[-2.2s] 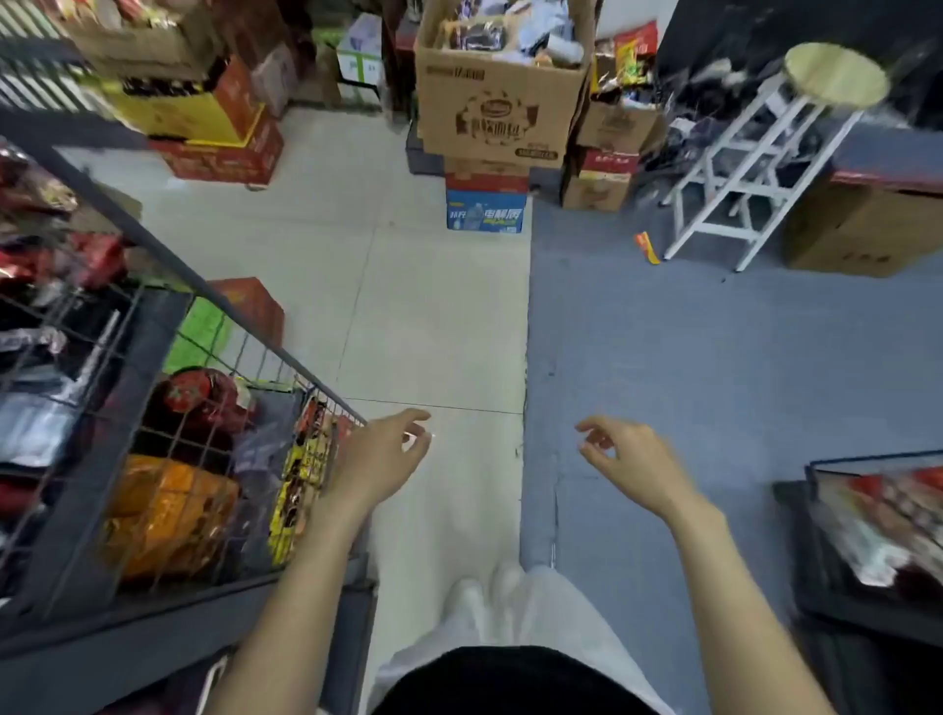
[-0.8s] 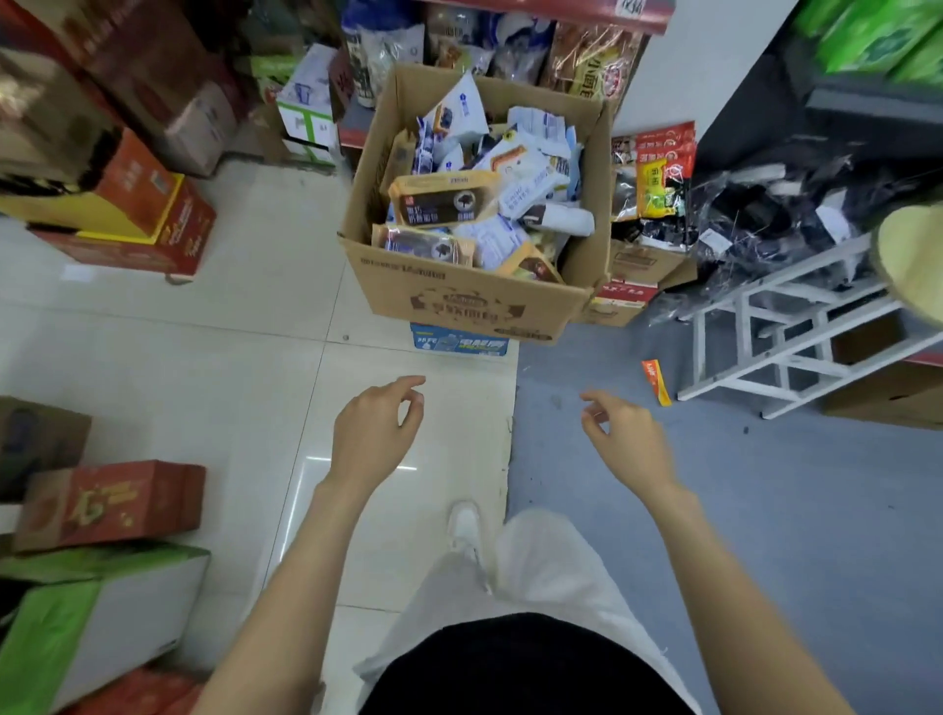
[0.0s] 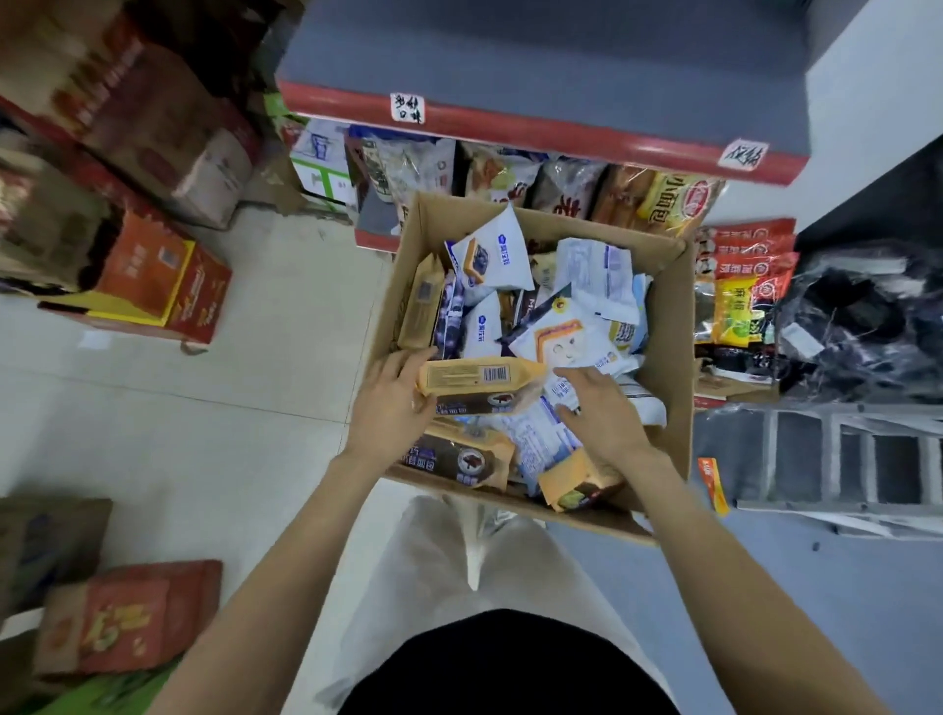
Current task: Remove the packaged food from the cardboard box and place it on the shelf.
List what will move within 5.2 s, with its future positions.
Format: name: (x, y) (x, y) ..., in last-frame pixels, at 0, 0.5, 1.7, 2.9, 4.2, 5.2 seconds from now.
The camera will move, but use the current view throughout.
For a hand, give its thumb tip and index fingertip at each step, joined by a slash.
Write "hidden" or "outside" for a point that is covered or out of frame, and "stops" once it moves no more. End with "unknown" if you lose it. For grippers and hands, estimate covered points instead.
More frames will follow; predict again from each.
brown and orange chocolate bread pack: (480, 385) (488, 387) (450, 319) hidden outside outside
brown and orange chocolate bread pack: (579, 479) (566, 476) (548, 375) hidden outside hidden
left hand: (433, 395)/(431, 347) (467, 408)/(487, 347) (451, 326)/(430, 301) unknown
right hand: (560, 402)/(557, 368) (549, 475)/(556, 438) (588, 336)/(597, 332) unknown

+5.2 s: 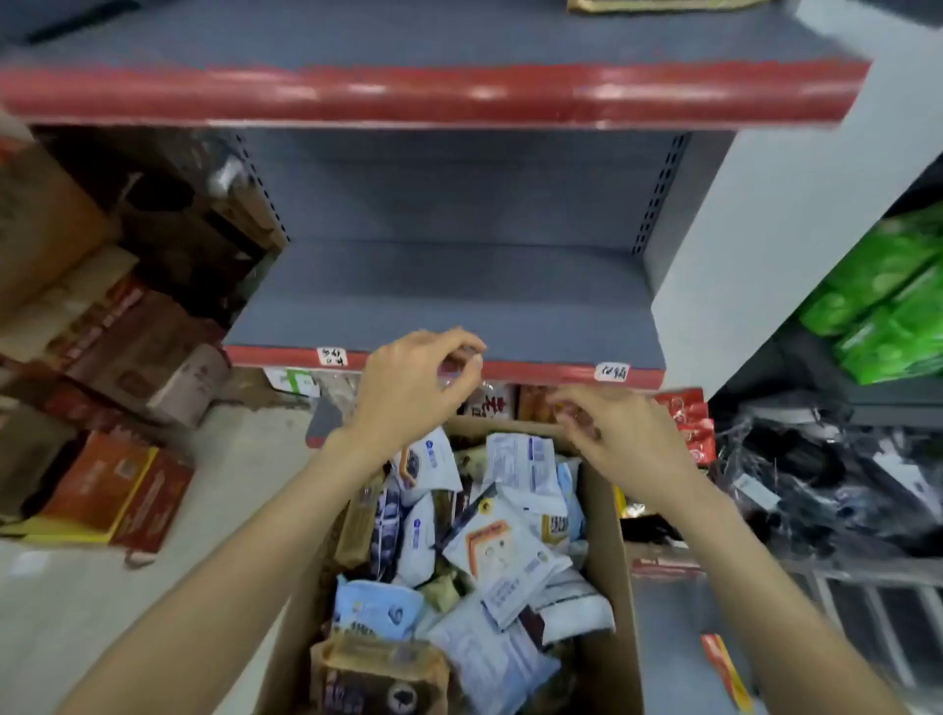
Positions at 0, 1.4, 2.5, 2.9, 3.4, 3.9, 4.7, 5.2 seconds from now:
brown and orange chocolate bread pack: (380, 678) (386, 675) (366, 620) (365, 628) (339, 498) (345, 156) outside outside
brown and orange chocolate bread pack: (357, 528) (342, 524) (351, 504) (426, 524) (452, 468) outside outside outside
left hand: (477, 350)/(485, 348) (375, 684)/(369, 619) (361, 641)/(341, 594) (376, 615)/(355, 593) (343, 501)/(332, 465) (346, 174)/(331, 79) outside outside
right hand: (560, 413)/(549, 402) (375, 522)/(347, 514) (419, 484)/(419, 477) (459, 562)/(463, 514) (492, 461)/(482, 416) (719, 44)/outside outside outside

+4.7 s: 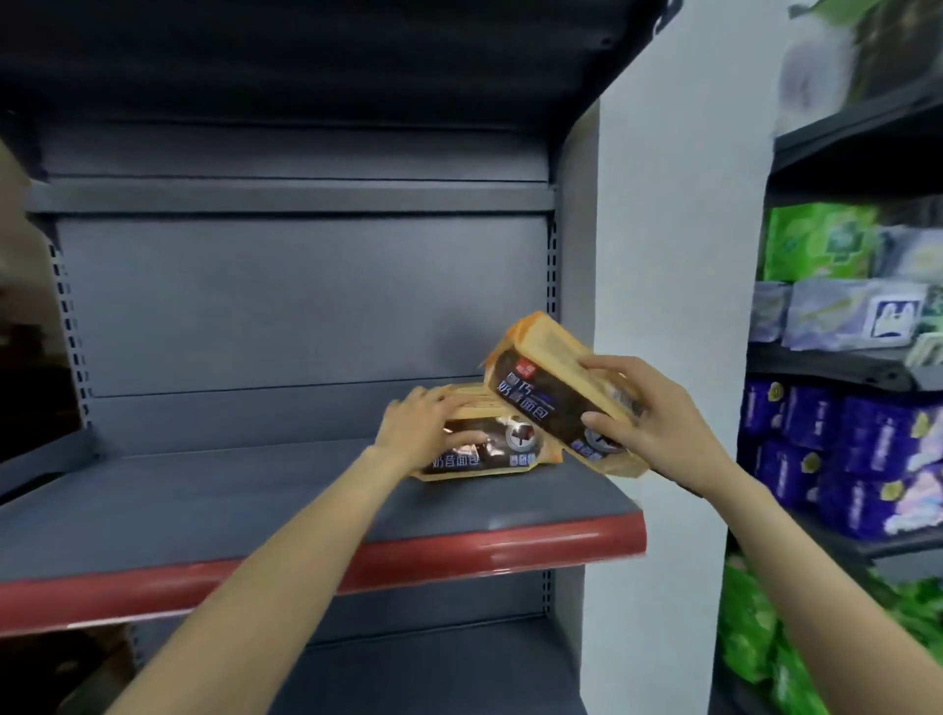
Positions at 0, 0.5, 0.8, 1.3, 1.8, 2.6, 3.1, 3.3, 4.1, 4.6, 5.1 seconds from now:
brown and orange chocolate bread pack: (486, 439) (434, 444) stops
brown and orange chocolate bread pack: (564, 395) (515, 457) (542, 454) stops
white and blue Molafei toast packet: outside outside outside outside outside outside outside outside (306, 671) (322, 376) (372, 401)
white and blue Molafei toast packet: outside outside outside outside outside outside outside outside outside (100, 431) (274, 430)
left hand: (484, 431)/(473, 396) (425, 417)/(417, 393) (382, 529)/(394, 498) outside outside outside outside outside outside (32, 328)/(46, 330) (215, 378)/(229, 365)
right hand: (585, 411)/(582, 362) (540, 441)/(532, 410) (510, 604)/(490, 582) outside outside outside outside outside (342, 614)/(373, 582) (337, 320)/(356, 306) (394, 357)/(394, 332)

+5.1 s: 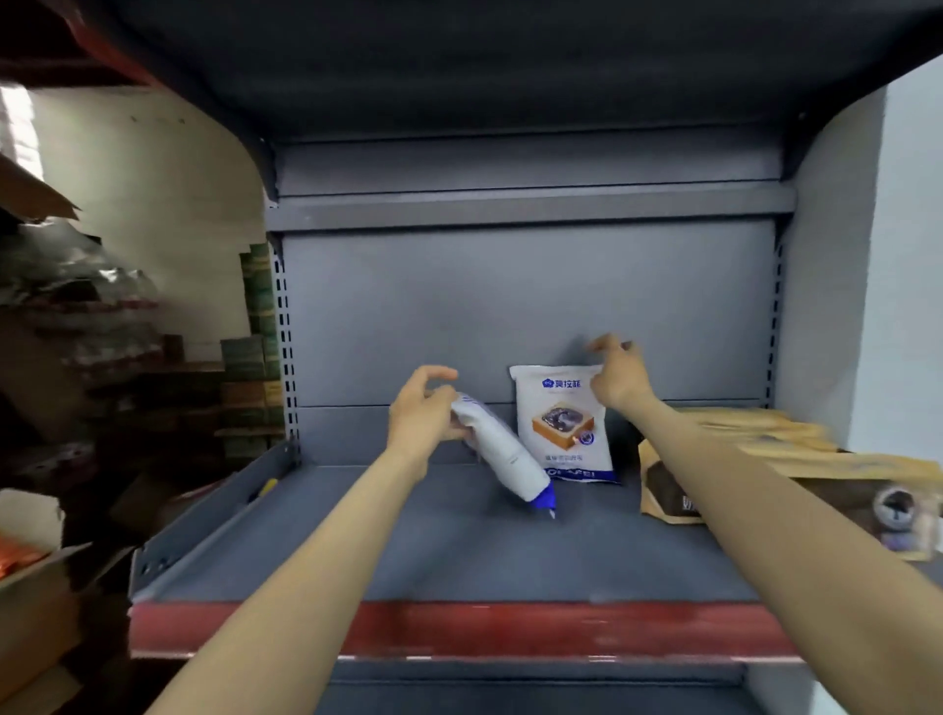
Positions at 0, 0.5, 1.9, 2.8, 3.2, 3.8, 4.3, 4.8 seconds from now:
white and blue Molafei toast packet: (504, 453) (572, 433) hidden hidden hidden hidden hidden hidden
left hand: (444, 394)/(459, 381) (537, 393)/(522, 350) outside outside outside outside outside outside
right hand: (603, 377)/(596, 349) (589, 434)/(579, 405) outside outside outside outside outside outside

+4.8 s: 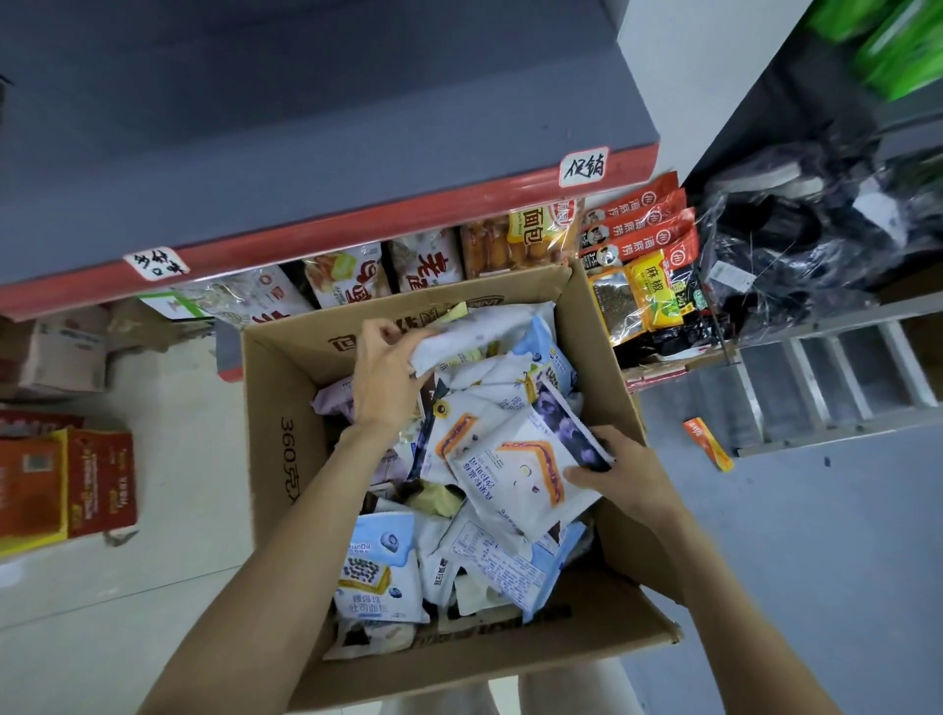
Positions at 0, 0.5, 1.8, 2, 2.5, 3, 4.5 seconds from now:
white blueberry salad toast packet: (533, 464) (557, 433) hidden hidden hidden hidden hidden
white blueberry salad toast packet: (471, 338) (293, 315) hidden hidden hidden hidden hidden
left hand: (423, 367)/(428, 330) (210, 288)/(237, 297) unknown
right hand: (564, 471)/(576, 440) (581, 440)/(586, 398) unknown

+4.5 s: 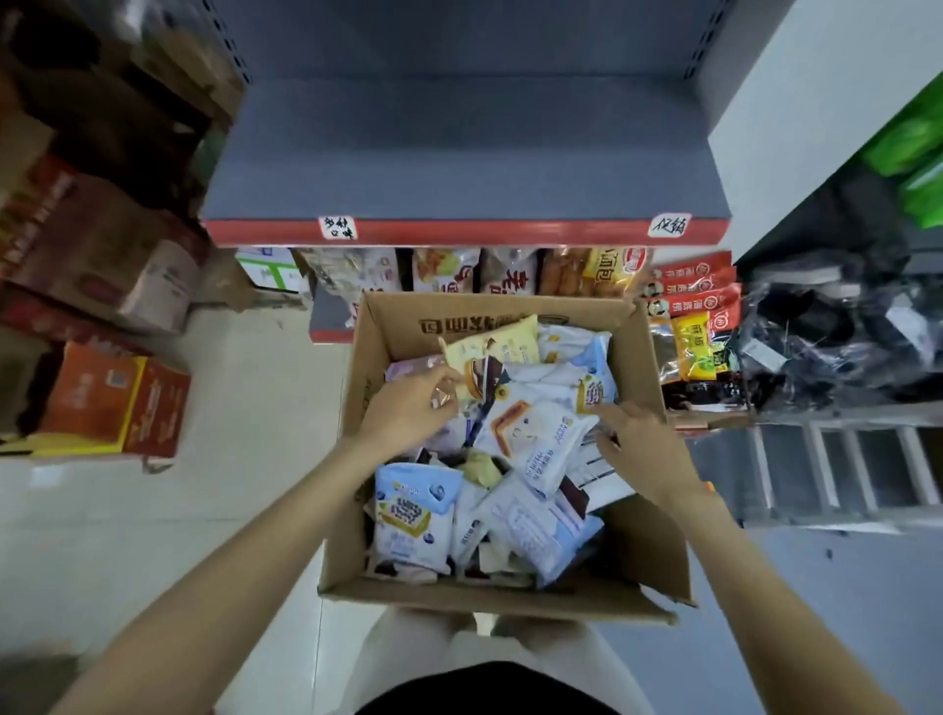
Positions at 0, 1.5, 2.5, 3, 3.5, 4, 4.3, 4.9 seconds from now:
white blueberry salad toast packet: (533, 433) (626, 428) (504, 230) hidden hidden hidden hidden hidden
light blue toast packet: (538, 526) (558, 527) (232, 297) hidden hidden outside outside outside
left hand: (455, 398)/(463, 376) (543, 515)/(503, 473) (224, 291)/(181, 263) unknown
right hand: (599, 433)/(589, 405) (635, 447)/(665, 423) (548, 228)/(582, 146) unknown

